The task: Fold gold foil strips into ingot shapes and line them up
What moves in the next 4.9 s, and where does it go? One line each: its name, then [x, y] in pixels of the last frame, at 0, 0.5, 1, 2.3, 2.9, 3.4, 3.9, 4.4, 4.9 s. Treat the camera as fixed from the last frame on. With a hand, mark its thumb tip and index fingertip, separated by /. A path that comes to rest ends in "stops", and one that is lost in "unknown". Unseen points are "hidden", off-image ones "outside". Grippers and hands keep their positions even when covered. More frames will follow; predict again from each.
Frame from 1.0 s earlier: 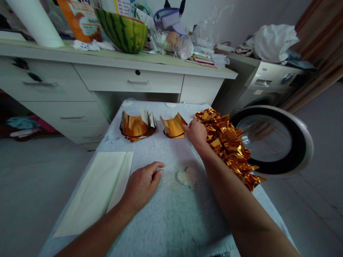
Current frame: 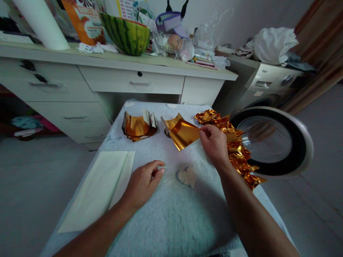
gold foil sheet with white backing: [185, 134] [177, 144] [169, 161] [165, 169] stops
left hand: [164, 169]/[166, 167] [159, 166]/[155, 150] [156, 172]/[162, 168] [157, 170]/[157, 157] [157, 169]/[159, 160] [157, 173]/[160, 169] [161, 166]/[160, 168] [159, 163]/[161, 166] [159, 162]/[161, 165]
right hand: [202, 132]/[199, 132] [190, 151]/[189, 153] [181, 168]/[181, 170] [173, 164]/[171, 155] [173, 163]/[172, 160] [174, 167]/[169, 160] [173, 166]/[173, 168] stops

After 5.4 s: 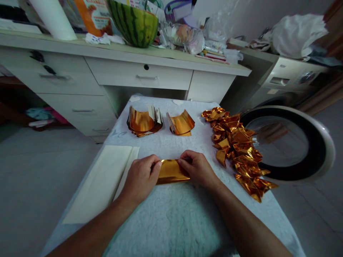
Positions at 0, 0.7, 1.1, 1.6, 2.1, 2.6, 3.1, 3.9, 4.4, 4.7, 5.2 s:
left hand: [161, 162]/[161, 169] [159, 164]/[158, 166] [161, 165]/[165, 166] [160, 168]/[165, 168] [160, 178]/[167, 167] [156, 182]/[167, 167] [157, 183]/[168, 167] [156, 184]/[168, 169] [165, 185]/[166, 179] [166, 179]/[166, 183] [165, 175]/[165, 181]
right hand: [179, 161]/[180, 165] [180, 160]/[181, 162] [182, 160]/[181, 156] [176, 168]/[169, 168] [171, 170]/[170, 170] [159, 182]/[169, 169] [168, 181]/[173, 162] [189, 177]/[186, 163] [181, 179]/[177, 180] [180, 178]/[179, 180] [179, 174]/[180, 177]

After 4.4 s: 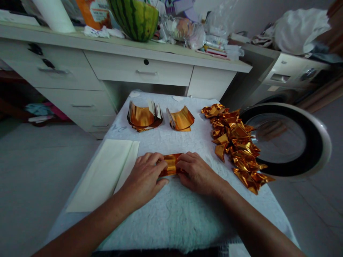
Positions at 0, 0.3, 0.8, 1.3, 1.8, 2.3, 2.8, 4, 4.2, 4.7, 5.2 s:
left hand: [165, 178]/[166, 172] [165, 172]/[165, 177] [164, 168]/[165, 175] [161, 169]/[162, 170] [157, 168]/[161, 162] [157, 168]/[161, 161] [157, 167]/[162, 160] [158, 166]/[160, 156] stops
right hand: [180, 173]/[177, 173] [179, 171]/[178, 173] [178, 167]/[179, 171] [179, 166]/[183, 168] stops

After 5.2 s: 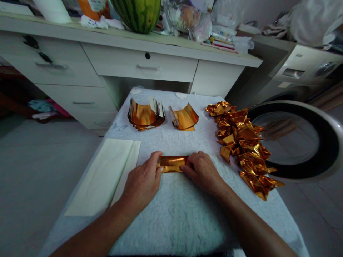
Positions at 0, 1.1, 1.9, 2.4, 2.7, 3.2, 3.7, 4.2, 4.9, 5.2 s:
left hand: [159, 167]/[162, 156] [159, 167]/[159, 162] [159, 168]/[162, 168] [161, 177]/[168, 175] [156, 188]/[170, 175] [156, 182]/[165, 174] [154, 183]/[165, 174] [153, 183]/[164, 174] [155, 185]/[170, 172] [151, 186]/[164, 173]
right hand: [181, 166]/[188, 170] [181, 167]/[188, 170] [182, 166]/[188, 170] [180, 167]/[178, 169] [178, 177]/[170, 170] [178, 182]/[167, 169] [184, 184]/[172, 173] [203, 184]/[188, 172] [175, 169]/[174, 171] [174, 172]/[173, 171]

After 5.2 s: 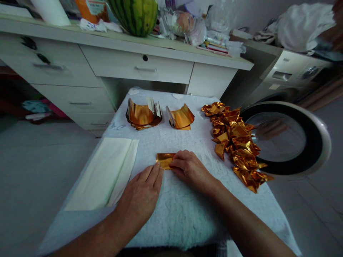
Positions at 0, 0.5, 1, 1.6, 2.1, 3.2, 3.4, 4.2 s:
gold foil sheet with white backing: [168, 161] [168, 161] [170, 160] [172, 163] [174, 163] [175, 157] [175, 155] [179, 144]
left hand: [149, 183]/[161, 170] [156, 176]/[160, 169] [164, 165]/[166, 166] [167, 162]/[168, 167] [164, 157]/[163, 163] [170, 160]/[170, 157] [167, 158]/[169, 154] [168, 159]/[161, 168]
right hand: [171, 168]/[169, 168] [172, 169]/[169, 168] [179, 167]/[171, 164] [176, 162]/[175, 166] [194, 146]/[189, 149] [188, 148]/[189, 150] [187, 150]/[187, 149] [192, 146]/[194, 148]

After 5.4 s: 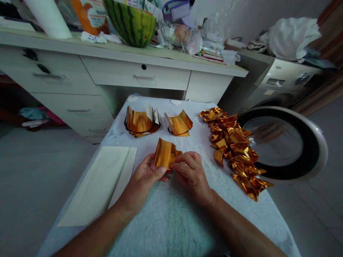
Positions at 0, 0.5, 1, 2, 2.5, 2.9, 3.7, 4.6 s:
gold foil sheet with white backing: [167, 155] [168, 158] [174, 165] [173, 157] [169, 161] [168, 161] [172, 167] [166, 174]
left hand: [167, 165]/[165, 155] [166, 167]/[164, 155] [169, 169]/[166, 156] [163, 162]/[164, 158] [158, 158]/[159, 158] [156, 158]/[155, 156] [157, 172]/[163, 164] [159, 191]/[166, 183]
right hand: [176, 167]/[169, 168] [190, 157]/[191, 145] [187, 156]/[189, 157] [184, 158]/[186, 158] [178, 168]/[175, 162] [178, 167]/[178, 166] [182, 167]/[180, 160] [179, 183]/[171, 179]

